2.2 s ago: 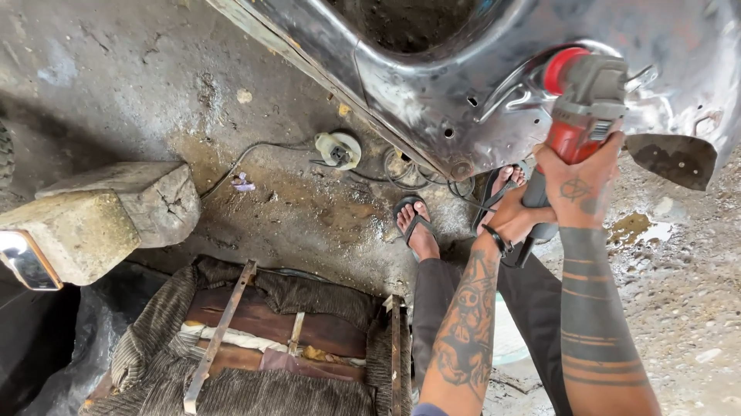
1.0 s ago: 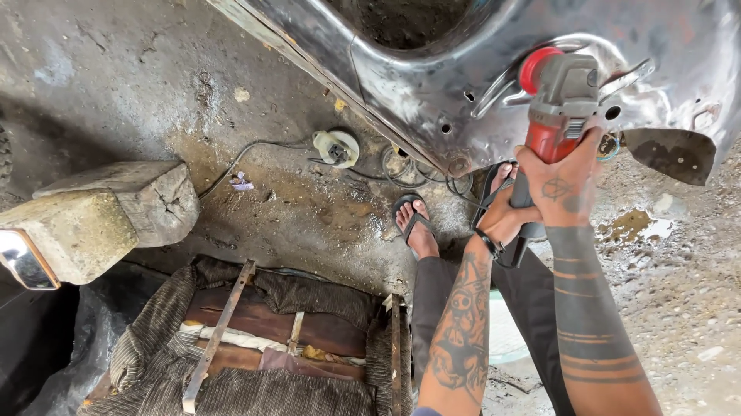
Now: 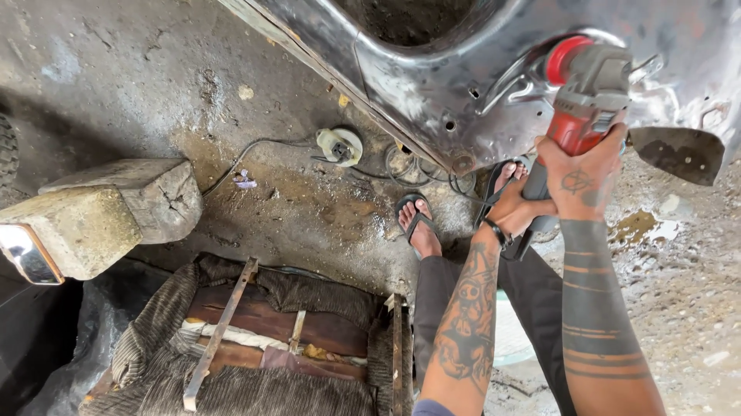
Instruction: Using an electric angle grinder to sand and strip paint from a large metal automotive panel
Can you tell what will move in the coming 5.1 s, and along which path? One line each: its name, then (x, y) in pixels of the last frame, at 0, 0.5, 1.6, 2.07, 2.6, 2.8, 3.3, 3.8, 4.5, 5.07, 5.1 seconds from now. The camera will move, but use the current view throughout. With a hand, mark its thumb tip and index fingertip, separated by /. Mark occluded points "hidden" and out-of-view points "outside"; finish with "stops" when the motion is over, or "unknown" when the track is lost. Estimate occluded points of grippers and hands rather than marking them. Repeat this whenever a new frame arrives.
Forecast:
red and grey angle grinder: (574, 131) (556, 135) (581, 130) (572, 131) (573, 129) (571, 130) (569, 128) (546, 140) (567, 130) (580, 125) (580, 128)
left hand: (559, 207)/(561, 194) (556, 209)/(559, 193) (565, 207)/(565, 194) (557, 209)/(562, 193) (557, 208)/(559, 195) (557, 208)/(559, 195) (558, 208)/(560, 193) (556, 210)/(552, 187) (562, 210)/(551, 183) (564, 205)/(567, 180) (562, 205)/(565, 183)
right hand: (537, 137)/(590, 119) (528, 146)/(573, 128) (544, 137)/(594, 120) (538, 140)/(584, 117) (536, 139)/(589, 117) (537, 137)/(591, 115) (536, 136)/(585, 118) (516, 151)/(564, 132) (536, 141)/(585, 125) (546, 134)/(603, 113) (543, 135)/(598, 114)

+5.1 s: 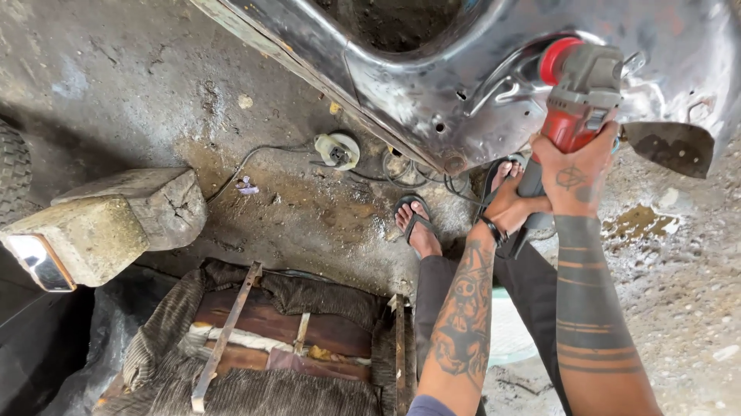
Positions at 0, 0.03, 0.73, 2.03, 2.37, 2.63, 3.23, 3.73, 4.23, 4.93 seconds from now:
red and grey angle grinder: (567, 127) (567, 130) (690, 184) (649, 54) (655, 66) (620, 140) (576, 178) (605, 212) (566, 242) (398, 348)
left hand: (556, 205)/(559, 181) (554, 205)/(557, 183) (639, 270)/(614, 239) (643, 150)/(617, 132) (646, 170)/(621, 153) (616, 215)/(595, 192) (601, 260)/(562, 235) (661, 310)/(611, 273) (644, 356)/(599, 318) outside
right hand: (533, 137)/(587, 114) (530, 138)/(582, 116) (643, 188)/(686, 183) (630, 65)/(683, 41) (637, 77)/(691, 53) (600, 137)/(649, 121) (547, 194)/(585, 163) (577, 233)/(594, 198) (540, 266)/(553, 232) (373, 362)/(399, 328)

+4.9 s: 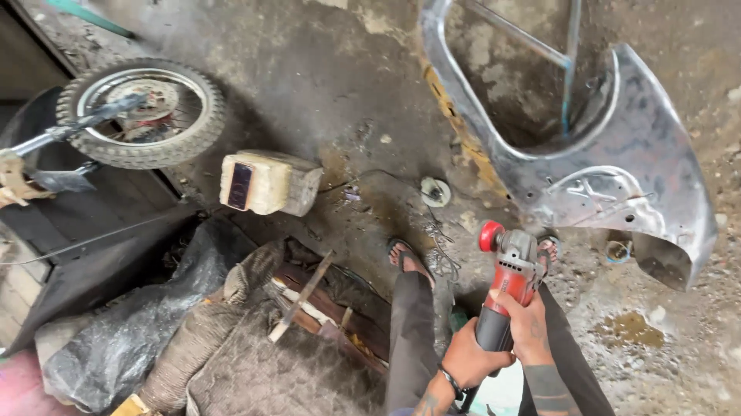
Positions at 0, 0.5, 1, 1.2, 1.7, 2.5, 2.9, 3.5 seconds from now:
red and grey angle grinder: (509, 285) (370, 220) (349, 93) (450, 110) (553, 153) (470, 9) outside outside
left hand: (512, 357)/(496, 335) (372, 312)/(358, 278) (368, 209)/(357, 166) (440, 222)/(431, 176) (536, 248)/(520, 214) (420, 61)/(429, 75) (364, 11)/(392, 32) outside
right hand: (492, 290)/(502, 284) (341, 232)/(372, 214) (319, 123)/(332, 102) (408, 132)/(425, 107) (513, 157)/(539, 147) outside outside outside

